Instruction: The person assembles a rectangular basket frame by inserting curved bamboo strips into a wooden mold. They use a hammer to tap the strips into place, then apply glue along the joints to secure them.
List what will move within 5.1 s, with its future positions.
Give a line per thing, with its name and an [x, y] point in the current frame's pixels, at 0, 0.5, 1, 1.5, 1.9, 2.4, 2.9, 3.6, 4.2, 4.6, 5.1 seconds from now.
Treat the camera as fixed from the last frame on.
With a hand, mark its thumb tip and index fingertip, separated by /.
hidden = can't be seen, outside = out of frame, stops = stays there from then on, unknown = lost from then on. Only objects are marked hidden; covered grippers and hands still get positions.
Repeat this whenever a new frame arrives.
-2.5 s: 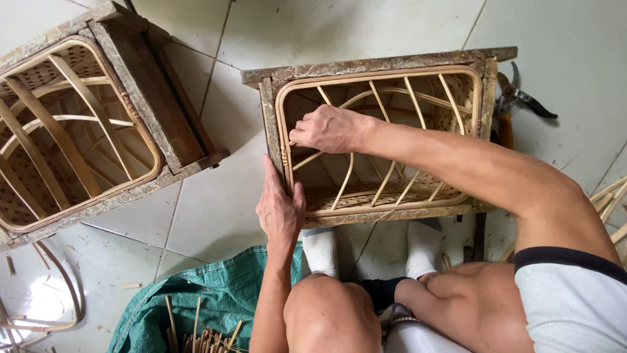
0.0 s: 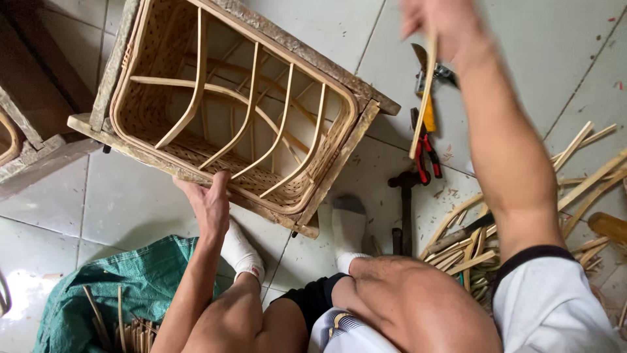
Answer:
wooden mold with woven basket: [233, 106] [258, 119] [294, 109] [286, 104] [284, 107] [287, 114] stops
hammer: [407, 204] [407, 204] [407, 204] [416, 201] [391, 216] [353, 220] [394, 211] [409, 199] [408, 182] [351, 230] [416, 210]
curved bamboo strip: hidden [420, 118] [372, 227] stops
left hand: [222, 173]/[179, 170] [228, 164]/[192, 143] [285, 211]/[284, 199] [286, 213]/[311, 194] [285, 213]/[309, 193] [288, 215]/[310, 194] [286, 216]/[312, 196] [285, 216]/[312, 197] [293, 215]/[304, 198] [288, 217]/[290, 201] [290, 216]/[287, 198]

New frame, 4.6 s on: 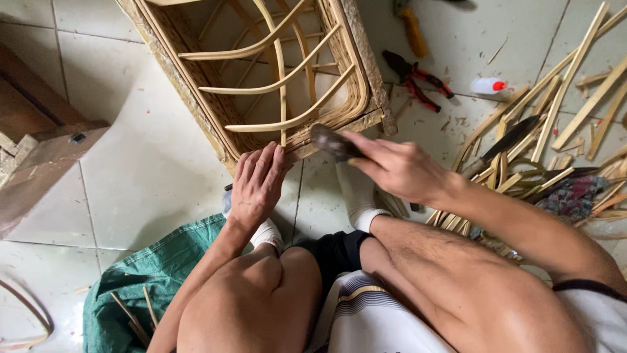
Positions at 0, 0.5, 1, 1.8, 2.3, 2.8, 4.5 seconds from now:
wooden mold with woven basket: [257, 57] [257, 51] [255, 43] [245, 21] [243, 29] [238, 42] [236, 56]
hammer: [348, 150] [420, 121] [444, 127] hidden hidden [446, 33] [446, 33]
curved bamboo strip: [276, 44] [276, 44] [276, 44] outside [272, 13] outside outside
left hand: [285, 167]/[281, 145] [287, 166]/[278, 144] [286, 144]/[280, 134] [286, 138]/[278, 142] [284, 142]/[278, 145] [284, 176]/[270, 147] [302, 158]/[301, 133]
right hand: [356, 165]/[346, 130] [410, 137]/[407, 135] [438, 132]/[445, 122] outside outside outside unknown

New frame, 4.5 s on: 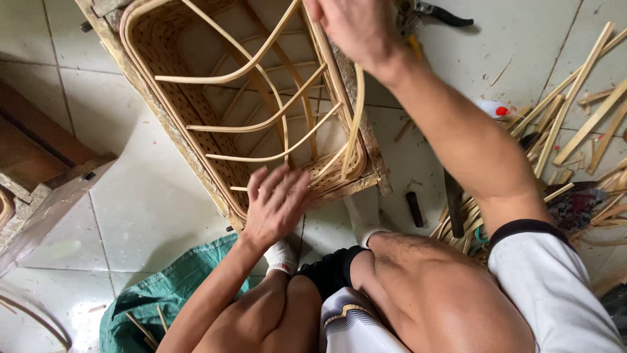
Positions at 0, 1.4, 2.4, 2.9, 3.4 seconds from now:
wooden mold with woven basket: [243, 100] [258, 99] stops
curved bamboo strip: hidden [336, 85] [374, 72] [360, 84] [359, 77]
left hand: [310, 194]/[308, 174] [303, 193]/[318, 173] [224, 11]/outside outside [309, 204]/[314, 177]

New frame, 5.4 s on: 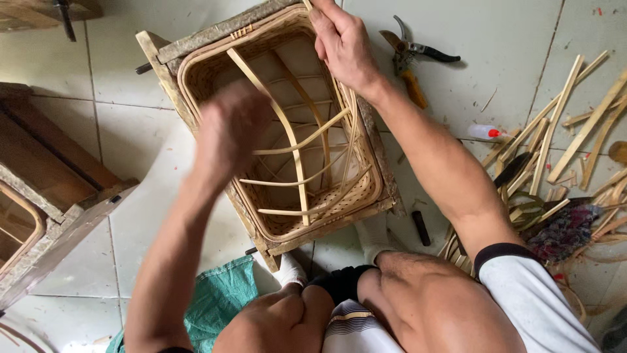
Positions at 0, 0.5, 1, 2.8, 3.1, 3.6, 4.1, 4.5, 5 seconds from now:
wooden mold with woven basket: [281, 127] [278, 126] [277, 126] [251, 133] stops
curved bamboo strip: [350, 96] [347, 101] [456, 120] [413, 102] [404, 88] [378, 111] [371, 123] [382, 126] outside
left hand: [259, 113]/[265, 101] [259, 46]/[243, 10] [254, 49]/[246, 12] [228, 148]/[242, 109] [329, 168]/[331, 147] [305, 143]/[297, 126] [298, 134]/[288, 106] [324, 124]/[319, 88] outside
right hand: [315, 19]/outside [308, 24]/outside [448, 12]/[440, 35] outside/[434, 21] [442, 2]/[420, 37] [421, 44]/[407, 51] [432, 89]/[423, 84] [441, 126]/[432, 121] [403, 161]/[397, 154]

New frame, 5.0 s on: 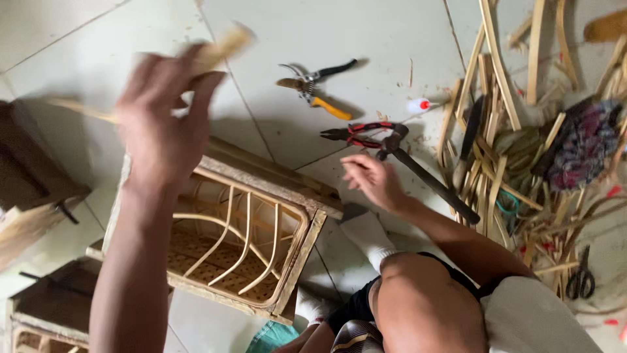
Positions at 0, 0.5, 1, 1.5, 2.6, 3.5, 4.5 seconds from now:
hammer: [423, 175] [407, 165] [353, 138] [323, 127] [316, 74] [316, 76] [322, 63]
curved bamboo strip: [147, 103] [211, 131] [208, 124] [203, 116] [229, 98] [229, 93] [235, 109]
left hand: [209, 87]/[204, 69] [274, 122]/[271, 128] [265, 122]/[261, 125] [261, 108]/[245, 122] [272, 77]/[262, 89] [271, 74]/[263, 85] [274, 70]/[275, 75]
right hand: [351, 167]/[346, 161] [408, 181]/[413, 171] [356, 159]/[361, 158] [334, 140]/[336, 141] [320, 82]/[323, 87] [317, 88]/[325, 95] [318, 71]/[319, 72]

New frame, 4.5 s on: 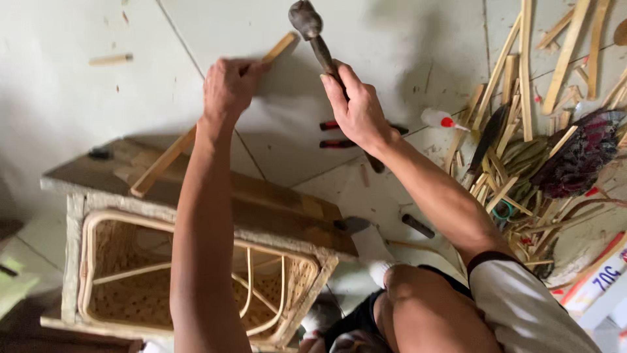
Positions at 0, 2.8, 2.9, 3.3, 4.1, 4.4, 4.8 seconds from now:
wooden mold with woven basket: [201, 255] [196, 244] [194, 242] [197, 243] [214, 215] stops
hammer: [325, 59] [320, 127] stops
curved bamboo strip: [211, 116] hidden [231, 197] [234, 211] [209, 218] [211, 224] [220, 222]
left hand: [261, 64]/[261, 67] [309, 278]/[300, 268] [309, 277]/[299, 270] [306, 277]/[296, 270] [100, 209]/[54, 197] [98, 224]/[70, 206] [97, 220]/[85, 201]

